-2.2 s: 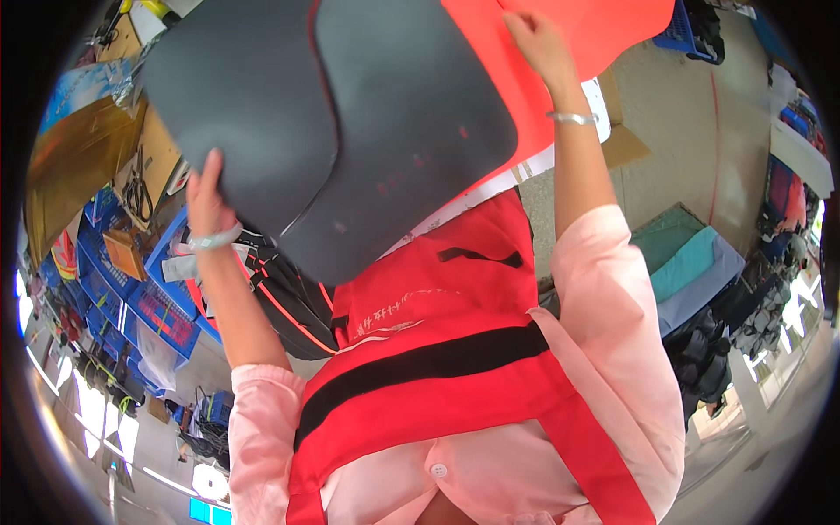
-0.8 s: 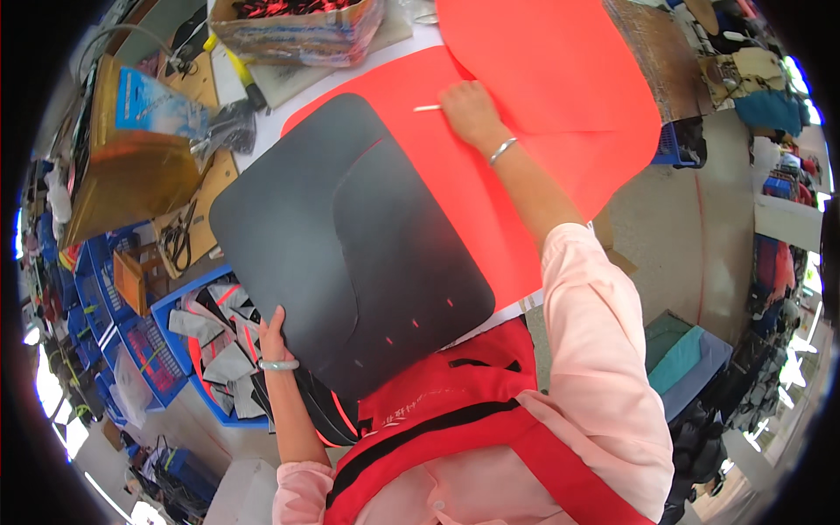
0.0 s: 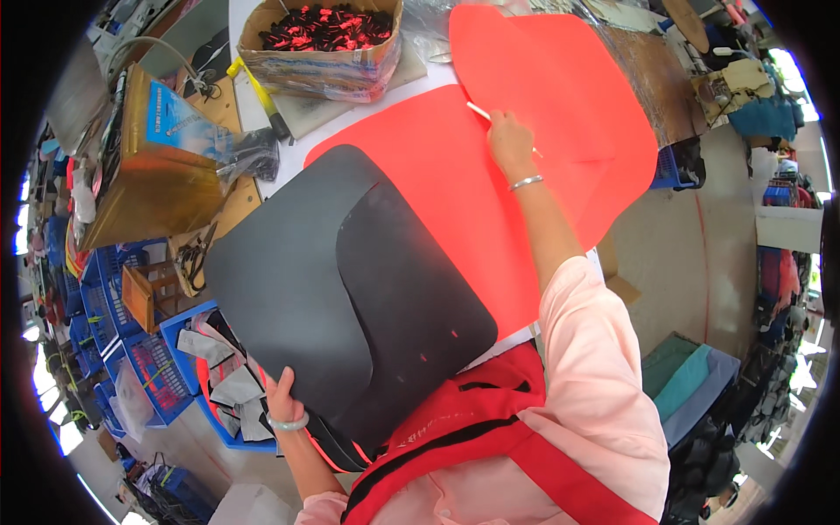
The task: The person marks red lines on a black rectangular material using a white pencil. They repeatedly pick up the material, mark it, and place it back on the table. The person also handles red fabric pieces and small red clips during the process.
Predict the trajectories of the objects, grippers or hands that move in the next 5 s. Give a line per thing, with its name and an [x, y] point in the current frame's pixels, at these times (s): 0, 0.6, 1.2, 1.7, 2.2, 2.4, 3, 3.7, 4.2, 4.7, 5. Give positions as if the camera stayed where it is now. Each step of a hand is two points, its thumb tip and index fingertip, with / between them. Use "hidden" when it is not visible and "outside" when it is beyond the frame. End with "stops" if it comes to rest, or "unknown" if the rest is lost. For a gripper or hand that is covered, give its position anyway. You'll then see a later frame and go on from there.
black slotted template sheet: [344, 289] [286, 343] [282, 346] [278, 348] [280, 355] [282, 351] [272, 366] [251, 390] [337, 391] [435, 256] [445, 246]
white pencil: [488, 117] [466, 185] [392, 273] [495, 136] [529, 148] [576, 176] [532, 324] [521, 302] [535, 327] [563, 270] [551, 222]
red fabric panel: [551, 112] [506, 136] [440, 225] [406, 212] [423, 214] [442, 228] [443, 240] [455, 256] [454, 239] stops
left hand: [289, 371]/[279, 348] [244, 444]/[231, 415] [242, 442]/[225, 412] [242, 443]/[226, 413] [244, 442]/[228, 411] [247, 438]/[228, 406] [232, 456]/[213, 429] [164, 515]/[160, 491] [134, 478]/[151, 466] [300, 291]/[287, 253] [349, 277]/[345, 259]
right hand: [495, 125]/[496, 123] [473, 194]/[472, 188] [395, 291]/[392, 262] [488, 155]/[498, 152] [523, 160]/[534, 160] [563, 189]/[567, 194] [524, 312]/[525, 312] [507, 308]/[509, 310] [520, 325]/[517, 322] [544, 271]/[543, 273] [538, 235]/[544, 236]

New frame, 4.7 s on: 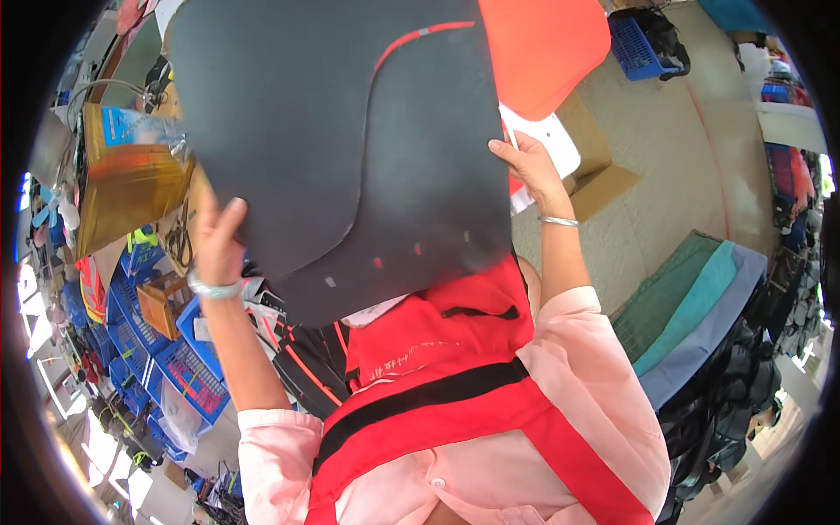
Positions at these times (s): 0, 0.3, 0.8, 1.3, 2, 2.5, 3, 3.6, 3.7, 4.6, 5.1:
black slotted template sheet: [354, 144] [389, 148] [388, 144] [402, 149] [400, 168] [400, 166] [380, 149] [376, 148] [376, 149] [401, 181] [395, 175]
white pencil: [512, 136] [494, 98] [482, 65] [481, 48] [483, 52] [480, 53] [480, 63] [474, 65] [473, 65] [466, 167] [464, 180]
left hand: [237, 210]/[225, 183] [309, 205]/[303, 190] [313, 185]/[296, 180] [313, 182]/[299, 173] [401, 283]/[372, 269] [402, 281]/[379, 267] [403, 280]/[384, 271] [403, 280]/[384, 272] [403, 281]/[384, 272] [402, 249]/[377, 230] [413, 244]/[386, 223]
right hand: [492, 143]/[494, 147] [484, 114]/[494, 116] [473, 74]/[494, 78] [472, 59]/[497, 66] [472, 62]/[495, 62] [471, 64]/[496, 64] [473, 70]/[494, 71] [468, 72]/[487, 68] [469, 73]/[488, 68] [436, 182]/[439, 179] [429, 195]/[440, 197]

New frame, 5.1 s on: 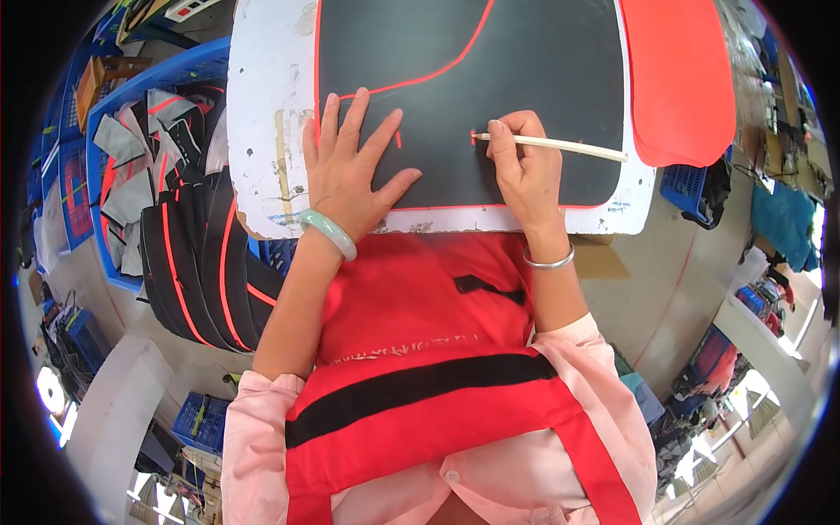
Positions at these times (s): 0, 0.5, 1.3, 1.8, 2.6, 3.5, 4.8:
black slotted template sheet: [466, 66] [462, 65] [480, 60] [474, 67] [474, 74] [482, 41] [482, 25]
white pencil: [551, 144] [498, 137] [622, 171] [587, 160] [634, 165] [623, 110] [598, 110]
left hand: [409, 170]/[399, 114] [410, 172]/[379, 98] [402, 170]/[386, 110] [403, 170]/[389, 112] [401, 170]/[388, 113] [409, 158]/[374, 93] [332, 87]/[312, 62]
right hand: [491, 123]/[499, 137] [437, 123]/[442, 133] [582, 137]/[568, 143] [541, 129]/[541, 144] [603, 135]/[593, 147] [623, 138]/[627, 136] [598, 140]/[613, 124]

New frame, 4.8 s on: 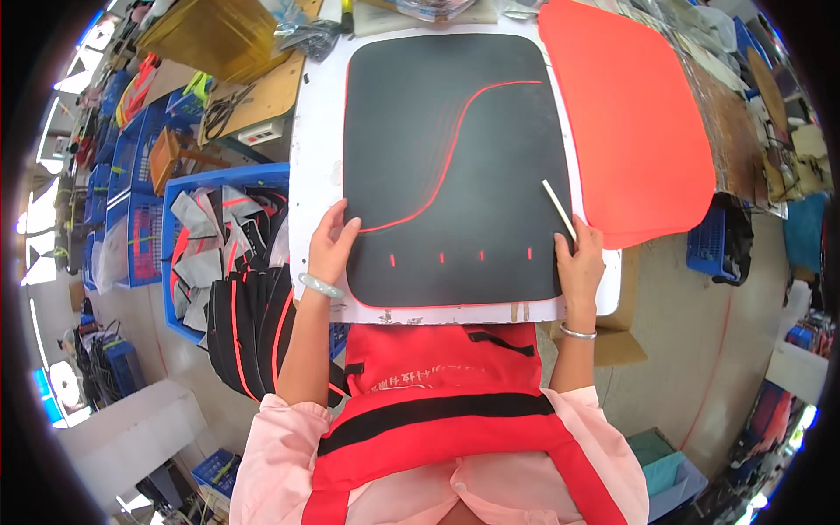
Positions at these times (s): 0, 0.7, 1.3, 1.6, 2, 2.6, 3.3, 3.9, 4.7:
black slotted template sheet: [453, 168] [455, 182] [453, 195] [456, 191] [462, 186] [410, 186] [442, 173] [449, 160] [450, 161]
white pencil: [560, 213] [584, 212] [589, 216] [585, 214] [584, 210] [554, 157] [672, 88] [701, 116] [666, 377]
red fabric panel: hidden hidden hidden hidden hidden [516, 149] [585, 137] [613, 133] [631, 116]
left hand: [358, 222]/[345, 202] [336, 234]/[334, 219] [342, 249]/[342, 233] [347, 251]/[346, 233] [329, 229]/[328, 212] [301, 249]/[307, 233] [333, 254]/[336, 235] [350, 247]/[334, 225] [386, 518]/[375, 522]
right hand: [562, 239]/[577, 220] [578, 235]/[574, 241] [582, 241]/[576, 239] [581, 237]/[575, 237] [576, 228]/[572, 229] [555, 186]/[571, 178] [665, 108]/[666, 115] [702, 131]/[705, 134] [595, 342]/[584, 343]

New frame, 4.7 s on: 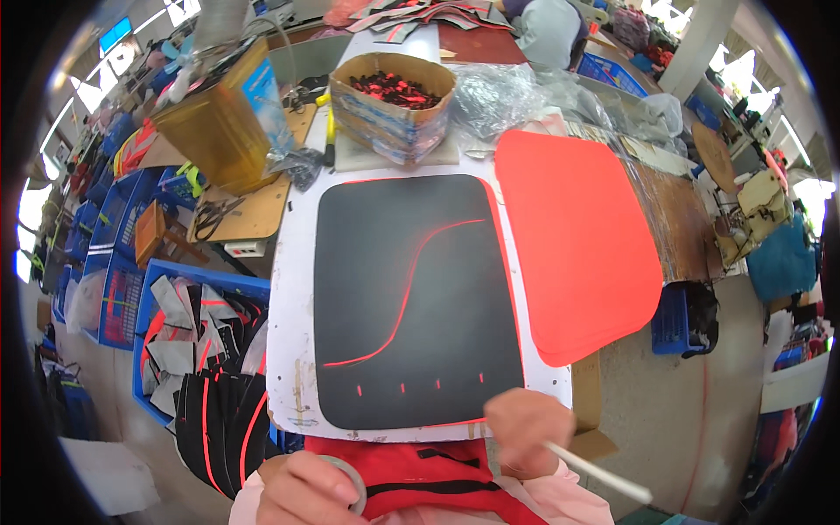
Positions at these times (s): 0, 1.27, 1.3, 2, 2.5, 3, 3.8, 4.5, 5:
white pencil: [591, 470] hidden hidden [387, 424] [432, 412] [418, 427] [448, 431] [433, 431] [452, 411]
light blue face mask: hidden hidden hidden outside hidden hidden [327, 524] [325, 506] hidden

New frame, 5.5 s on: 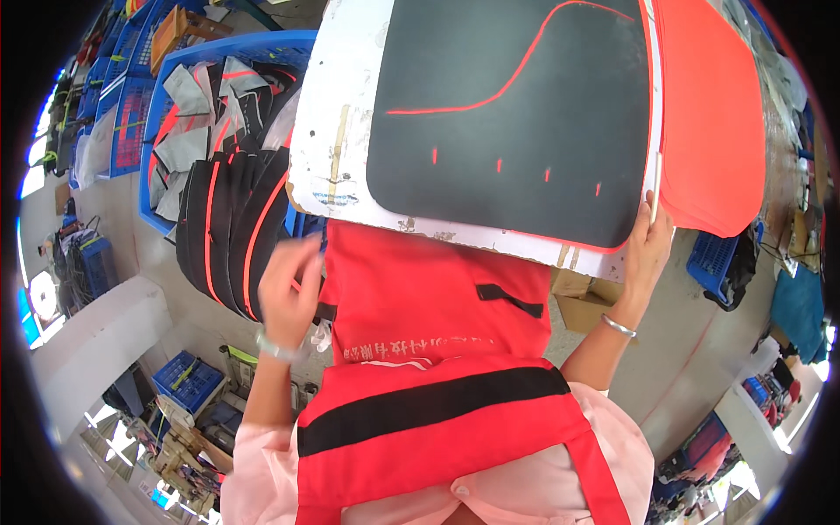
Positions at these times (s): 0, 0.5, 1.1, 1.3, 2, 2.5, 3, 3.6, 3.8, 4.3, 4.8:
black slotted template sheet: [512, 98] [511, 112] [502, 122] [501, 110] [497, 80] [502, 90] [499, 129] [498, 136] [500, 129] [494, 126] [508, 118]
white pencil: [656, 188] [594, 186] [670, 234] [663, 227] [623, 157] [647, 142] [648, 149] hidden hidden hidden [681, 190]
left hand: [319, 262]/[319, 241] [403, 221]/[390, 153] stops
right hand: [647, 204]/[650, 192] [568, 161]/[545, 165] [662, 193]/[659, 181] [660, 185]/[658, 175] [638, 138]/[646, 136] [650, 128]/[652, 133] [652, 128]/[658, 134] [654, 124]/[658, 130] [653, 123]/[657, 129] [649, 123]/[655, 129] [678, 146]/[668, 139]

